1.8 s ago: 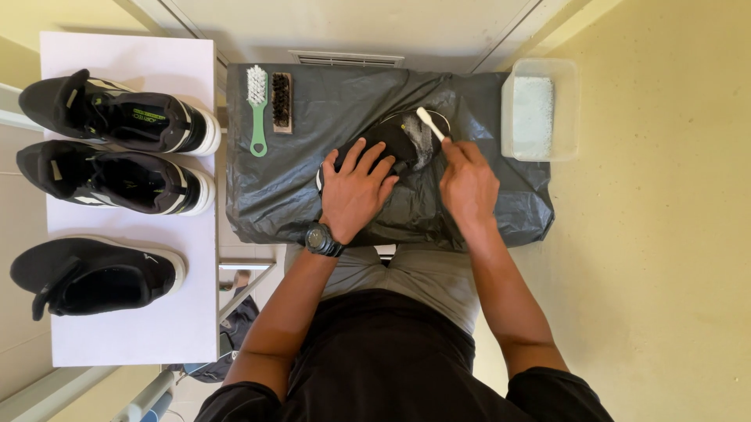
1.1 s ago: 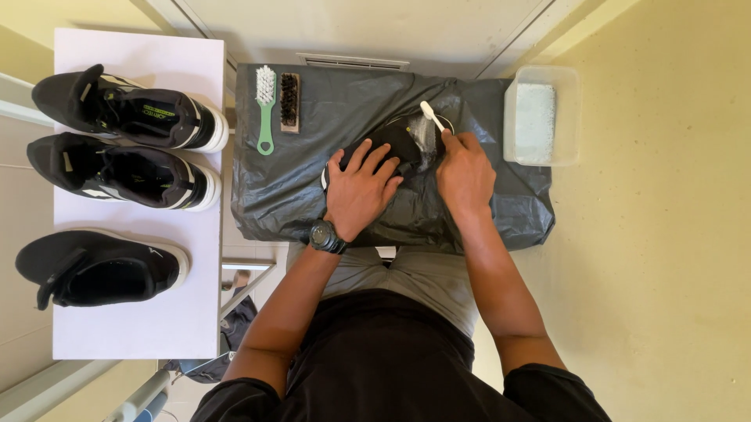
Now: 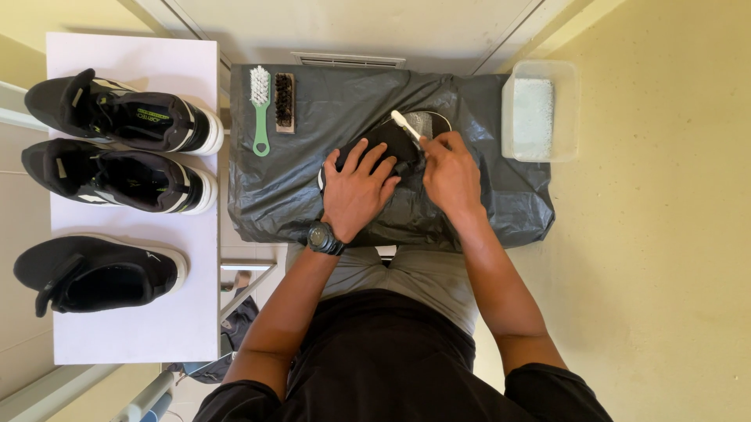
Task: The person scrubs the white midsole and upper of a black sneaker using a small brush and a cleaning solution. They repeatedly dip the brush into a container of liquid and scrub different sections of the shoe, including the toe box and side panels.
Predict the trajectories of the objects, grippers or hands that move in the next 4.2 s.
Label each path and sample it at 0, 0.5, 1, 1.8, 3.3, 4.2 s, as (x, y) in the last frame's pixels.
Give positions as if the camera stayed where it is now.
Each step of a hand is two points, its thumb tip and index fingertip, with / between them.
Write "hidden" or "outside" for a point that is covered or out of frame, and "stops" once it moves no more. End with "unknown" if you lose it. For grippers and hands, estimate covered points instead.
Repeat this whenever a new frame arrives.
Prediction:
white and yellow toothbrush: (420, 140) (447, 176) (422, 134) (454, 172) (441, 157) (421, 138)
right hand: (431, 150)/(422, 139) (456, 189)/(449, 181) (431, 151)/(423, 135) (461, 190)/(454, 174) (450, 172)/(441, 159) (430, 152)/(421, 139)

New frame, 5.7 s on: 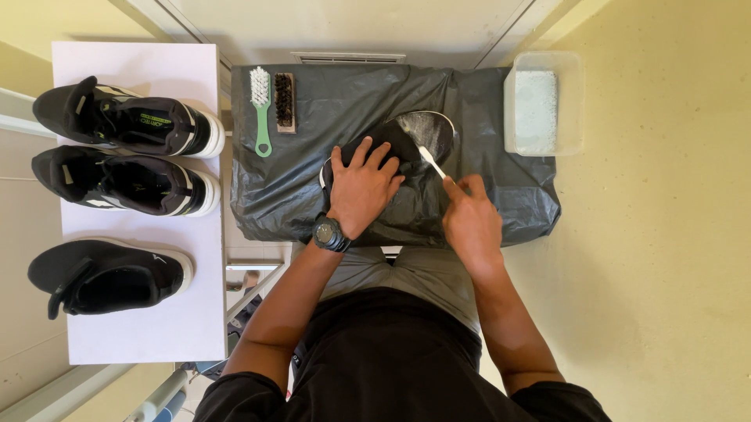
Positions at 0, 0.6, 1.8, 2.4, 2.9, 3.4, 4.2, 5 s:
white and yellow toothbrush: (445, 178) (420, 140) (426, 140) (445, 185) (426, 138) (445, 183) (447, 186) (426, 152)
right hand: (456, 202)/(446, 182) (430, 159)/(421, 141) (435, 159)/(430, 139) (452, 208)/(445, 186) (433, 156)/(427, 137) (455, 207)/(444, 186) (457, 212)/(446, 188) (435, 175)/(427, 154)

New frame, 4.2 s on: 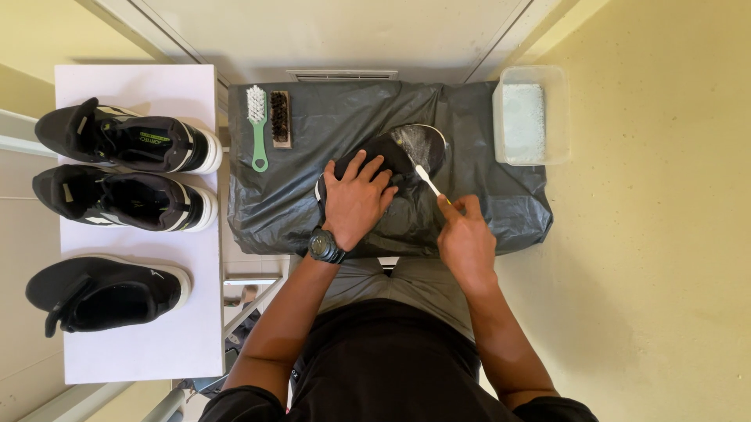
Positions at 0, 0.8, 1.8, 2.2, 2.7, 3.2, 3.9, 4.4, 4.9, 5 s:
white and yellow toothbrush: (441, 197) (419, 165) (418, 160) (441, 195) (422, 150) (441, 200) (457, 160) (436, 201) (537, 141) (535, 137)
right hand: (452, 222)/(439, 200) (429, 187)/(420, 166) (428, 182)/(418, 162) (455, 221)/(443, 199) (430, 169)/(422, 151) (453, 222)/(443, 202) (465, 183)/(458, 163) (444, 217)/(435, 202) (540, 165)/(542, 144) (541, 159)/(535, 140)

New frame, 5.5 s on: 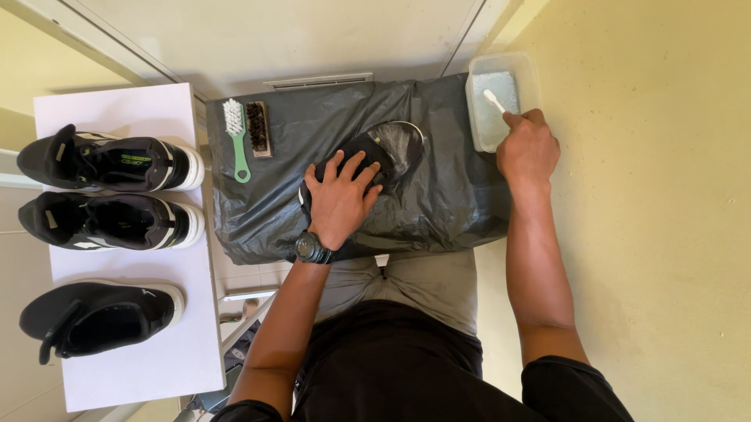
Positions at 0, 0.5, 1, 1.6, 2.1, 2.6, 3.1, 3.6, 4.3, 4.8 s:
black sneaker with white sole: (363, 165) (362, 164) (357, 168) (339, 173) stops
white and yellow toothbrush: (508, 117) (516, 136) (465, 175) (434, 188) (431, 192) (425, 215) (420, 221) (424, 223) (442, 208) (408, 232)
left hand: (380, 184)/(377, 163) (380, 181)/(375, 164) (379, 181)/(376, 169) (367, 202)/(360, 178) (368, 179)/(365, 163) (369, 180)/(366, 166) (369, 181)/(366, 166) (365, 201)/(367, 164) (362, 198)/(368, 164) (371, 193)/(368, 165)
right hand: (518, 136)/(507, 119) (513, 162)/(523, 133) (469, 184)/(468, 165) (435, 189)/(422, 167) (423, 178)/(421, 175) (399, 201)/(397, 199) (395, 202)/(395, 201) (401, 202)/(398, 202) (422, 187)/(418, 188) (385, 213)/(380, 211)

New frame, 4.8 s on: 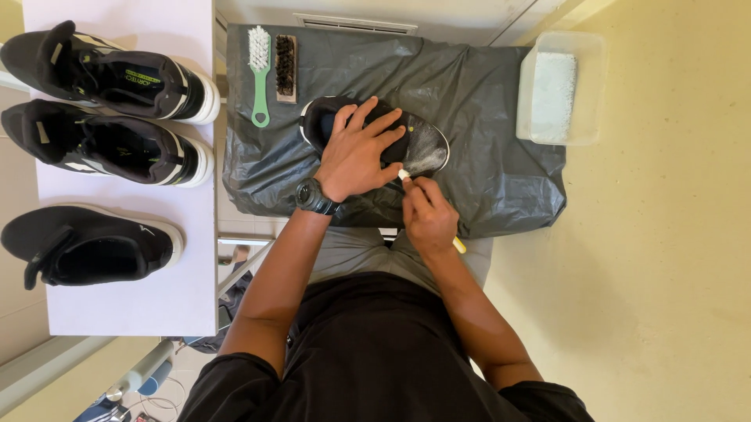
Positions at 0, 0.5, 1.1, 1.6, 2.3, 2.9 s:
white and yellow toothbrush: (431, 211) (471, 195) (430, 209) (482, 192) (466, 201) (439, 209)
right hand: (410, 187)/(405, 184) (453, 169)/(448, 164) (409, 184)/(403, 178) (469, 163)/(463, 161) (447, 175)/(442, 174) (417, 184)/(414, 181)

